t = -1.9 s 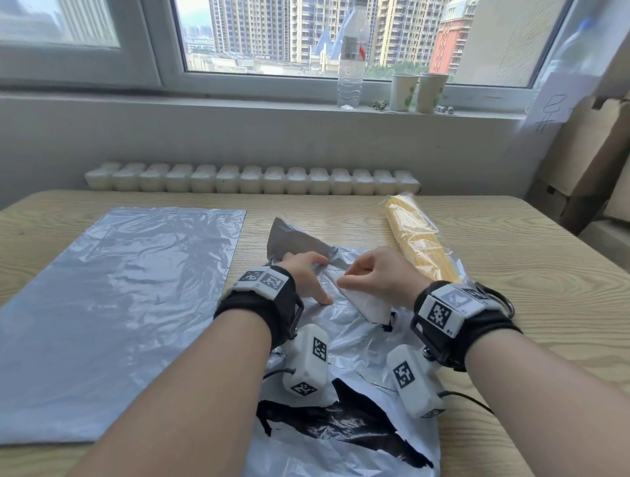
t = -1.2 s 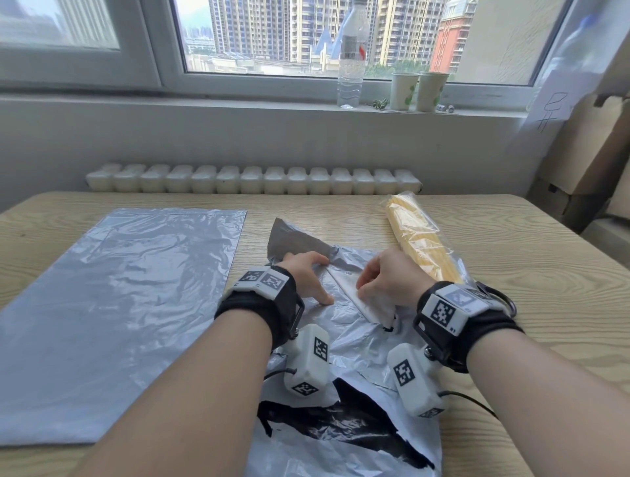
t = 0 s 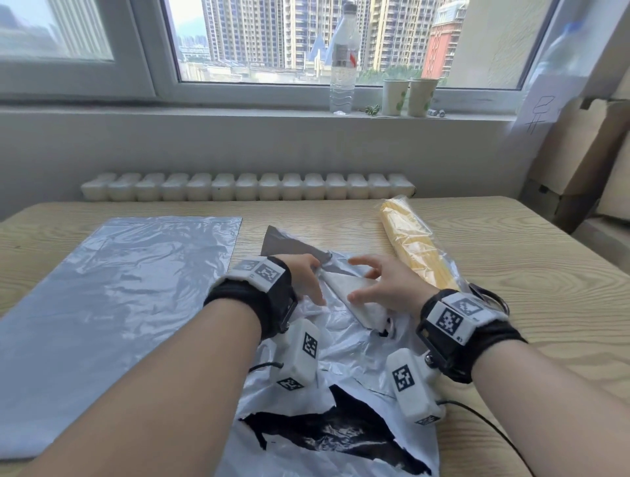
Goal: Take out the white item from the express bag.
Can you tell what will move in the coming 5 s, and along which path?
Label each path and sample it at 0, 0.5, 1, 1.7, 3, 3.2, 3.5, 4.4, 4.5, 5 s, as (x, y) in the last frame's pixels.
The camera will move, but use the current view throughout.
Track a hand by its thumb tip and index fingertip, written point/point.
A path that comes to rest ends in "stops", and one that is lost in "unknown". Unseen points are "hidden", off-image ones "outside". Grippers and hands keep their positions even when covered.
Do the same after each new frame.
torn gray express bag: (343, 364) (332, 372) (321, 436) (349, 415) (351, 417) (350, 418) (351, 417) stops
white folded item: (360, 300) (359, 306) (362, 352) (363, 339) (366, 341) (367, 342) (369, 341) (375, 348) stops
left hand: (323, 302)/(317, 270) (268, 297)/(279, 258) (265, 320)/(266, 302) (316, 314)/(316, 307) (315, 313)/(316, 305) (315, 313)/(316, 305) (314, 311)/(316, 306) (354, 330)/(321, 330) (363, 327)/(320, 329) (342, 335)/(316, 320)
right hand: (347, 297)/(346, 260) (349, 314)/(344, 298) (339, 365)/(343, 346) (334, 319)/(341, 319) (348, 319)/(350, 322) (351, 320)/(353, 324) (350, 319)/(355, 322) (348, 315)/(342, 320) (354, 314)/(344, 318) (358, 318)/(345, 310)

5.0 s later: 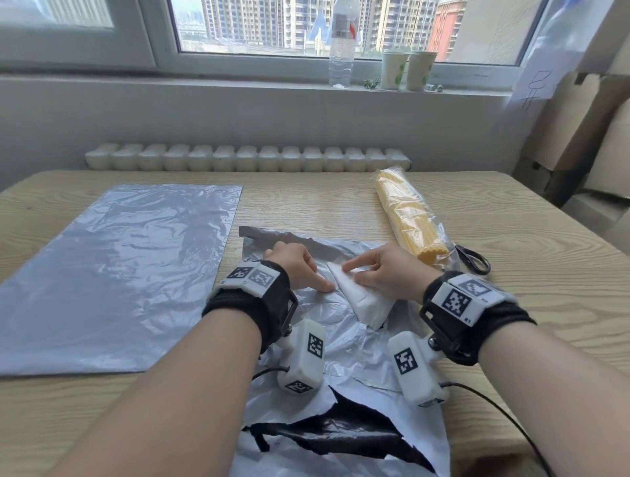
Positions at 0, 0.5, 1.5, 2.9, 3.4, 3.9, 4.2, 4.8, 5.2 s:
white folded item: (364, 297) (365, 297) (363, 298) (369, 298) (370, 299) (370, 299) (373, 299) stops
right hand: (351, 271)/(340, 265) (357, 275)/(342, 264) (368, 279)/(344, 265) (353, 276)/(353, 268) (353, 286)/(355, 272) (361, 288)/(356, 265) (367, 287)/(353, 267) (359, 285)/(359, 280) (371, 290)/(357, 272)

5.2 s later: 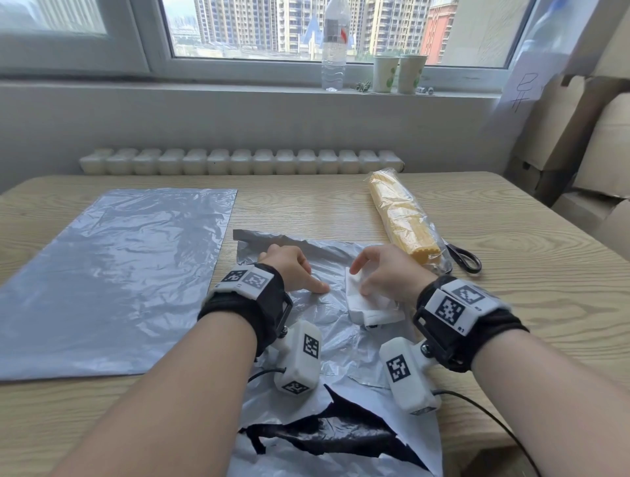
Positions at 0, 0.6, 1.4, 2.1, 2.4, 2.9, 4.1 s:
torn gray express bag: (341, 359) (340, 359) (335, 356) (318, 350) (316, 314) (323, 273) (292, 243)
white folded item: (371, 301) (378, 304) (396, 303) (386, 284) (387, 237) (378, 217) (395, 250)
left hand: (330, 287)/(306, 274) (330, 288)/(307, 275) (327, 271)/(306, 280) (280, 266)/(271, 260) (277, 232)/(264, 226) (308, 189)/(302, 178) (378, 275)/(377, 244)
right hand: (365, 290)/(351, 272) (380, 282)/(357, 272) (397, 272)/(381, 231) (384, 271)/(386, 244) (380, 230)/(390, 211) (380, 225)/(380, 209) (406, 259)/(397, 251)

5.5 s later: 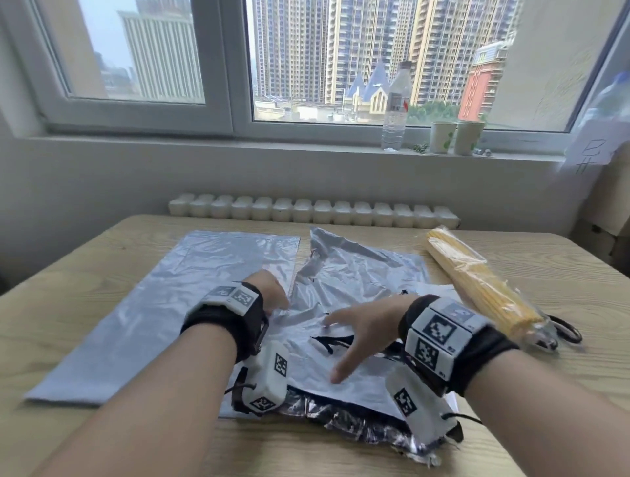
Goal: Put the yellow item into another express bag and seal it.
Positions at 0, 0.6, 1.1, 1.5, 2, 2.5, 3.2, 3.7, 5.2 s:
torn gray express bag: (349, 310) (360, 306) (360, 308) (381, 339) stops
yellow item in clear wrap: (484, 286) (484, 286) (484, 286) (484, 286) (484, 286) (484, 286) (484, 286) (484, 286) (471, 254)
intact gray express bag: (192, 300) (194, 304) (191, 303) (225, 293) (246, 317) (245, 323) (213, 319) (190, 316) (182, 306)
left hand: (286, 304)/(281, 301) (291, 307)/(270, 293) (269, 289)/(266, 288) (230, 269)/(249, 269) (241, 310)/(221, 302) (210, 368)/(234, 298) (262, 307)/(256, 293) (316, 275)/(314, 264) (321, 264)/(321, 269)
right hand: (331, 376)/(325, 324) (367, 329)/(342, 313) (356, 320)/(344, 307) (302, 295)/(289, 249) (288, 230)/(279, 225) (339, 249)/(348, 245) (340, 296)/(334, 289) (335, 294)/(322, 285) (479, 272)/(488, 252)

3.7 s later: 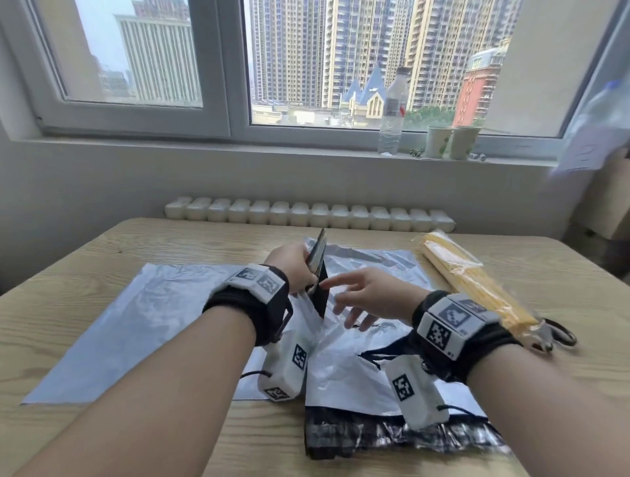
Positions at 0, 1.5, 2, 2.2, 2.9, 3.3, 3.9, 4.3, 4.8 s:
yellow item in clear wrap: (477, 285) (466, 257) (390, 263) (387, 273) (368, 278) (357, 308) hidden hidden hidden
intact gray express bag: (187, 320) (195, 308) (179, 309) (180, 310) (193, 297) (187, 307) (179, 304) (192, 312) (186, 325)
left hand: (313, 279)/(311, 268) (318, 268)/(319, 273) (309, 264)/(313, 262) (310, 264)/(318, 264) (342, 255)/(355, 233) (316, 267)/(333, 274) (315, 258)/(325, 236) (353, 263)/(345, 227) (364, 334)/(343, 303)
right hand: (333, 297)/(319, 288) (475, 275)/(484, 256) (450, 265)/(423, 248) (449, 273)/(422, 254) (392, 279)/(371, 257) (388, 332)/(375, 290) (333, 301)/(306, 279) (333, 280)/(334, 320) (357, 329)/(361, 337)

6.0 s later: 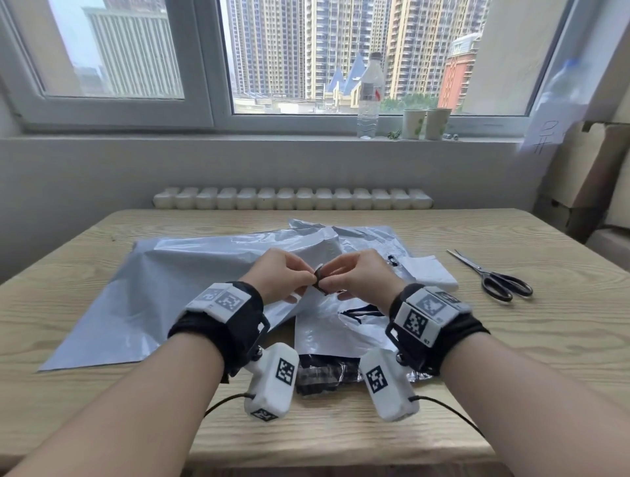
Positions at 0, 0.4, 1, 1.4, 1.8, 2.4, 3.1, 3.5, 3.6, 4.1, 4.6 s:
intact gray express bag: (182, 290) (181, 291) (180, 292) (182, 292) (183, 290) (180, 289) (184, 283) (190, 277) (182, 278) (134, 274) (141, 272)
left hand: (313, 275)/(317, 278) (313, 281)/(318, 281) (317, 283)/(320, 282) (312, 283)/(317, 284) (326, 278)/(322, 288) (315, 275)/(317, 287) (364, 262)/(330, 278) (340, 267)/(333, 267) (331, 262)/(327, 260) (303, 271)/(300, 264) (338, 269)/(327, 278)
right hand: (321, 285)/(320, 277) (322, 279)/(323, 279) (322, 278)/(323, 280) (330, 277)/(324, 281) (326, 277)/(323, 284) (350, 277)/(347, 290) (362, 255)/(356, 261) (369, 243)/(358, 243) (362, 241)/(351, 241) (352, 247)/(355, 242) (351, 249)/(343, 251)

